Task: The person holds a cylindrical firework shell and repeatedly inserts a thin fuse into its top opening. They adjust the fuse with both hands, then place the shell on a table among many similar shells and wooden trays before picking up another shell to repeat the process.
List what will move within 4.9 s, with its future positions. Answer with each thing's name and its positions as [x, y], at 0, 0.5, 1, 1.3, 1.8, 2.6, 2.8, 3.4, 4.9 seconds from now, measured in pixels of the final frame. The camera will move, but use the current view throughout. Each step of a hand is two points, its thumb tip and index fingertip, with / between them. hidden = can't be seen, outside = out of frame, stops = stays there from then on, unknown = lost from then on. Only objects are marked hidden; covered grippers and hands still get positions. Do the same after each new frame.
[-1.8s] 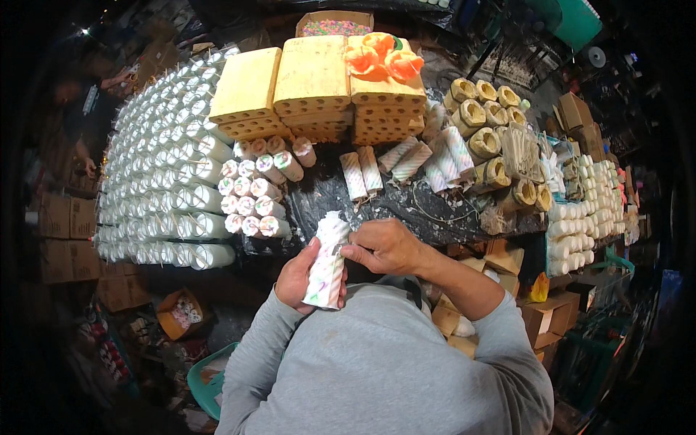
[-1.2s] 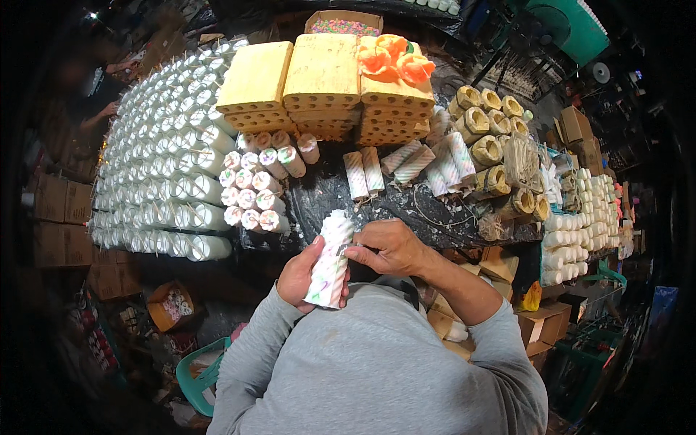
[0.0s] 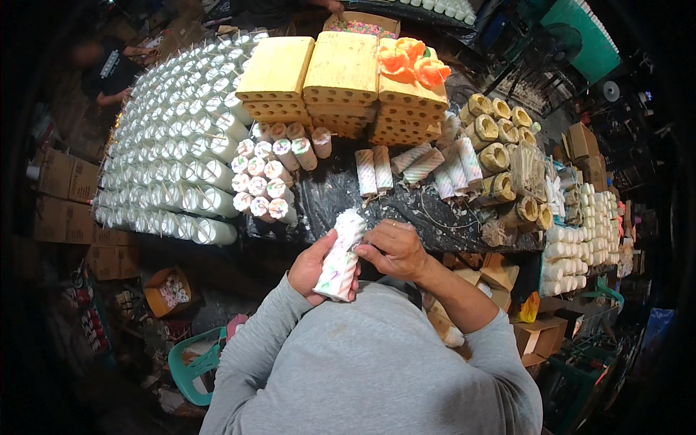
white spiral candle with pastel streaks: [341, 257] [342, 255] [343, 253] [342, 252] [340, 251] [338, 249] [337, 249] [339, 250] [327, 230]
small metal knife blade: [360, 243] [361, 249] [363, 247] [360, 247] [358, 250] [353, 260] [352, 261] [352, 262] hidden
left hand: [327, 230]/[358, 250] [326, 229]/[358, 249] [326, 227]/[358, 246] [328, 225]/[359, 243] [328, 225]/[358, 244] [327, 225]/[355, 241] [326, 225]/[354, 236] [325, 225]/[353, 234] [300, 210]/[340, 221]
right hand: [356, 251]/[366, 245] [354, 257]/[365, 258] [355, 255]/[363, 252] [352, 255]/[364, 248] [351, 262]/[364, 259] [350, 269]/[367, 265] [347, 270]/[363, 264] [347, 271]/[361, 262] [338, 235]/[355, 232]

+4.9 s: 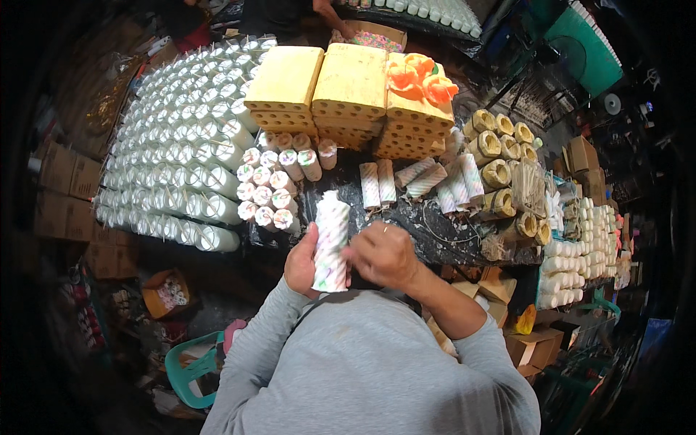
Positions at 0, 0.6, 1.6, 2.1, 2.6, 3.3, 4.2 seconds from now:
white spiral candle with pastel streaks: [332, 244] [347, 250] [334, 262] [333, 281] [335, 285] [336, 276] [319, 279]
small metal knife blade: hidden [388, 232] [356, 281] [356, 291] [362, 290] [381, 264] [365, 270]
left hand: [305, 223]/[345, 235] [354, 271]/[338, 229] [345, 275]/[330, 243] [340, 297]/[333, 261] [337, 300]/[331, 264] [339, 289]/[329, 256] [338, 284]/[330, 262]
right hand: [344, 249]/[360, 247] [360, 236]/[361, 228] [360, 289]/[371, 274] [351, 302]/[370, 290] [350, 300]/[366, 289] [359, 283]/[359, 267] [345, 276]/[347, 266]

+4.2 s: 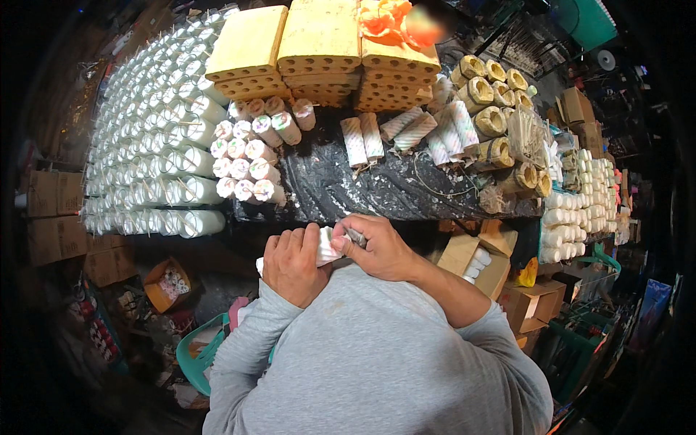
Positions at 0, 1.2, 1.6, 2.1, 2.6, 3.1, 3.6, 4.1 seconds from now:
white spiral candle with pastel streaks: [307, 251] [306, 240] [304, 236] [322, 236] [320, 232] [315, 248] [315, 253] [320, 243]
small metal knife blade: [355, 236] [344, 240] [335, 232] [353, 216] [364, 205] [341, 244] [338, 249] [364, 224]
left hand: [328, 254]/[316, 232] [322, 244]/[308, 215] [320, 237]/[306, 209] [323, 251]/[313, 215] [326, 246]/[315, 215] [319, 276]/[328, 244] [319, 283]/[331, 252] [323, 263]/[323, 230]
right hand: [333, 245]/[335, 234] [345, 243]/[351, 249] [339, 232]/[349, 244] [335, 233]/[333, 217] [347, 205]/[347, 198] [339, 254]/[346, 244] [335, 262]/[344, 248] [339, 245]/[339, 228]

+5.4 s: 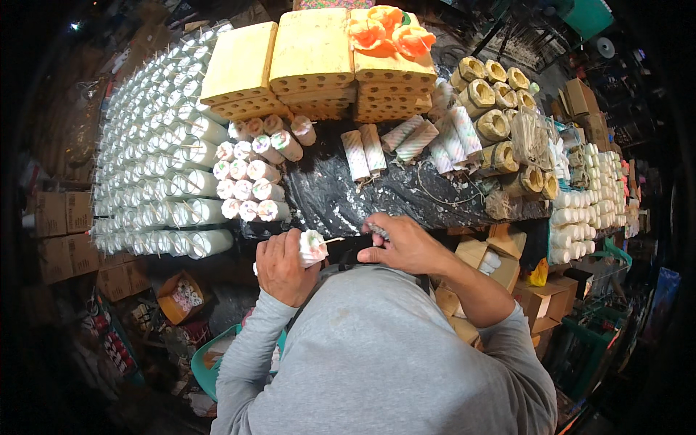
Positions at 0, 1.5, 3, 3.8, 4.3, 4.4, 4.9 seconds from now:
white spiral candle with pastel streaks: [300, 251] [330, 263] [309, 252] [304, 242] [312, 272] stops
small metal knife blade: [377, 231] [350, 259] [355, 244] [381, 230] [340, 233] stops
left hand: [315, 255]/[300, 229] [336, 262]/[326, 242] [325, 253]/[317, 231] [291, 215]/[312, 217] [302, 234]/[328, 238] [302, 235]/[328, 241] [308, 236]/[333, 241]
right hand: [362, 242]/[367, 236] [345, 251]/[355, 257] [340, 251]/[334, 234] [374, 221]/[373, 226] [334, 231]/[355, 230] [335, 238]/[355, 235] [338, 235]/[352, 232]

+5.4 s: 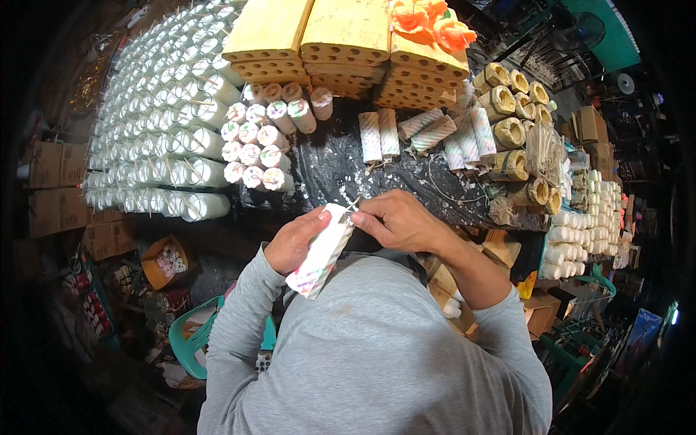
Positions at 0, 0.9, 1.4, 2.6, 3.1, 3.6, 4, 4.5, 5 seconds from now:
small metal knife blade: [349, 215] [348, 223] [341, 225] [342, 236] [337, 242] [332, 244] [330, 245] [328, 249] [326, 260]
left hand: [325, 209]/[345, 218] [327, 210]/[343, 223] [319, 210]/[337, 222] [323, 215]/[338, 227] [316, 216]/[335, 228] [311, 215]/[332, 225] [313, 216]/[333, 225] [310, 217]/[331, 227] [306, 219]/[326, 223]
right hand: [353, 220]/[368, 223] [347, 228]/[366, 226] [340, 227]/[357, 234] [337, 242]/[353, 244] [333, 249]/[351, 243] [330, 253]/[346, 256] [328, 252]/[347, 253] [326, 256]/[347, 254] [324, 268]/[345, 270]

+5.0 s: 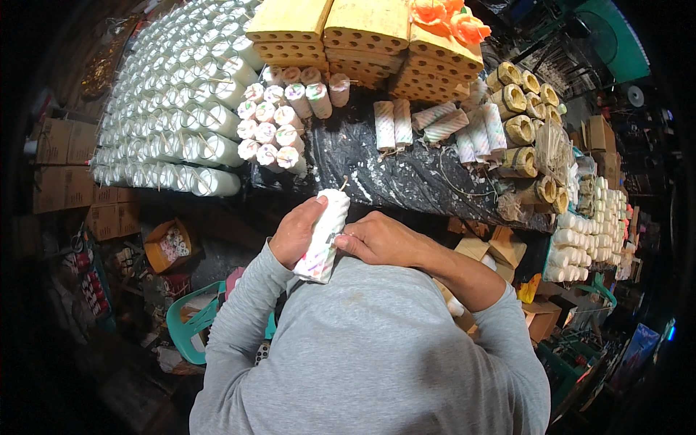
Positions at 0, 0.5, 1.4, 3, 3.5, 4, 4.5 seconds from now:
white spiral candle with pastel streaks: [324, 236] [323, 232] [326, 220] [324, 216] [325, 203] [324, 188] [326, 169]
small metal knife blade: [337, 237] [335, 235] [337, 228] [333, 229] [336, 229] [345, 210] [380, 220]
left hand: [319, 195]/[339, 202] [317, 195]/[337, 203] [318, 181]/[341, 190] [316, 179]/[339, 190] [318, 166]/[339, 179] [304, 152]/[330, 162] [292, 139]/[332, 143]
right hand: [335, 244]/[355, 249] [333, 244]/[353, 242] [334, 235]/[348, 238] [331, 239]/[345, 237] [334, 238]/[345, 236] [333, 220]/[356, 211] [346, 209]/[352, 197]

